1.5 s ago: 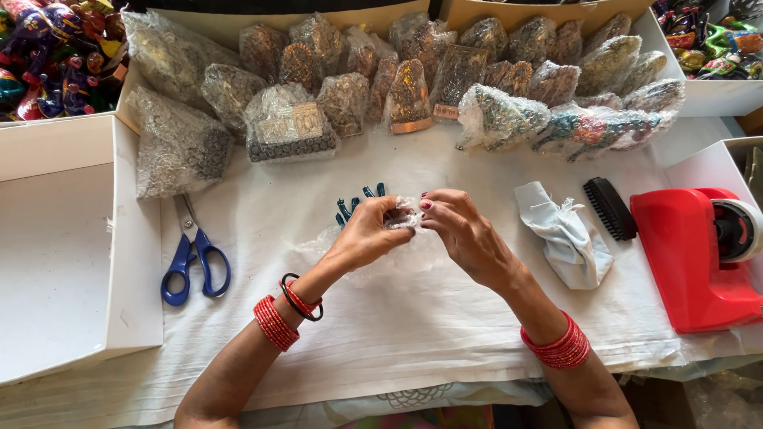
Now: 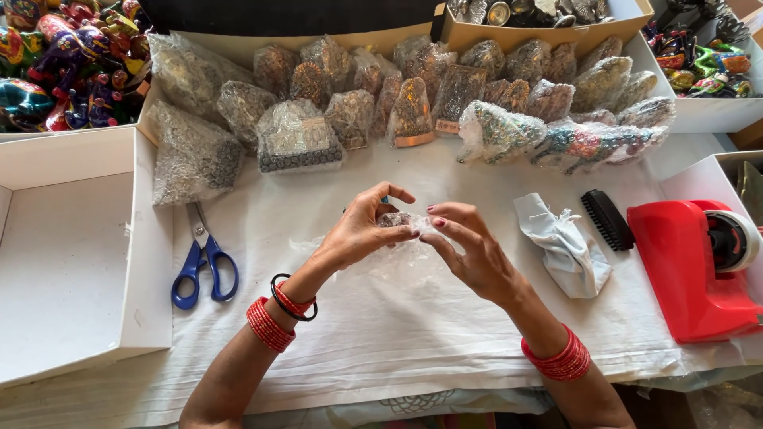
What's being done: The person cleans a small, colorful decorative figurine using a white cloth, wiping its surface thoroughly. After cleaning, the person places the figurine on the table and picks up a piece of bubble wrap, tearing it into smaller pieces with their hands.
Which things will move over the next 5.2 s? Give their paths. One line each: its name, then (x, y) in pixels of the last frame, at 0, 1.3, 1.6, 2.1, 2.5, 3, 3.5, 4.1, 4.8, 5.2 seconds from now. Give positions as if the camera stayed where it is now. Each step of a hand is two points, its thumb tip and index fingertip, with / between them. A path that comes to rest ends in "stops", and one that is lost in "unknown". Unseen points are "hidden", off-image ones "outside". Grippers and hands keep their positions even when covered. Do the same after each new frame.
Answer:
clear bubble wrap piece: (405, 231) (424, 228) (426, 226) (440, 232) (421, 207) (409, 200) (413, 208) (429, 236) stops
small strip of clear tape: hidden (499, 166) (509, 163) (551, 162) (522, 151) (474, 153) hidden hidden hidden hidden
left hand: (416, 229)/(410, 202) (416, 229)/(413, 218) (427, 225)/(419, 222) (430, 233)/(418, 231) (396, 199)/(398, 206) (370, 188)/(406, 195) (377, 196)/(402, 215) (407, 211)/(427, 238) stops
right hand: (422, 250)/(441, 214) (476, 197)/(501, 159) (483, 193)/(507, 156) (523, 177)/(554, 149) (518, 180)/(525, 146) (514, 193)/(480, 159) (584, 256)/(600, 217) (667, 355)/(692, 333) (687, 403)/(699, 360) (692, 349)/(716, 321)

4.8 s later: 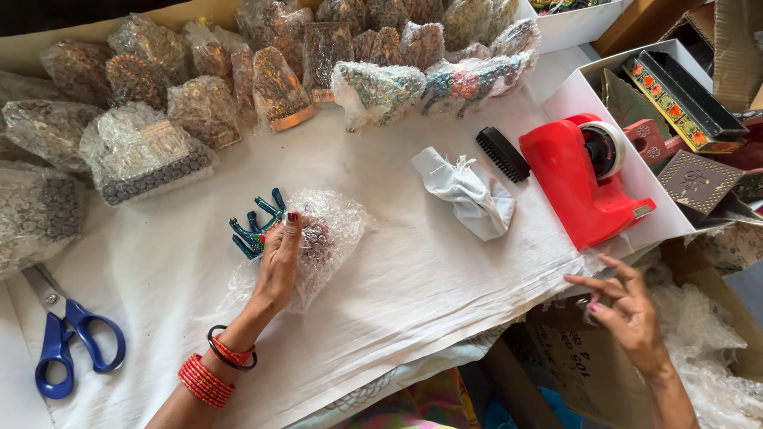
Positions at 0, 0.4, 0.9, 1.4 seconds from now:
right hand: (589, 306)/(592, 266) (585, 259)/(599, 228) (560, 267)/(567, 233) (555, 278)/(565, 243)

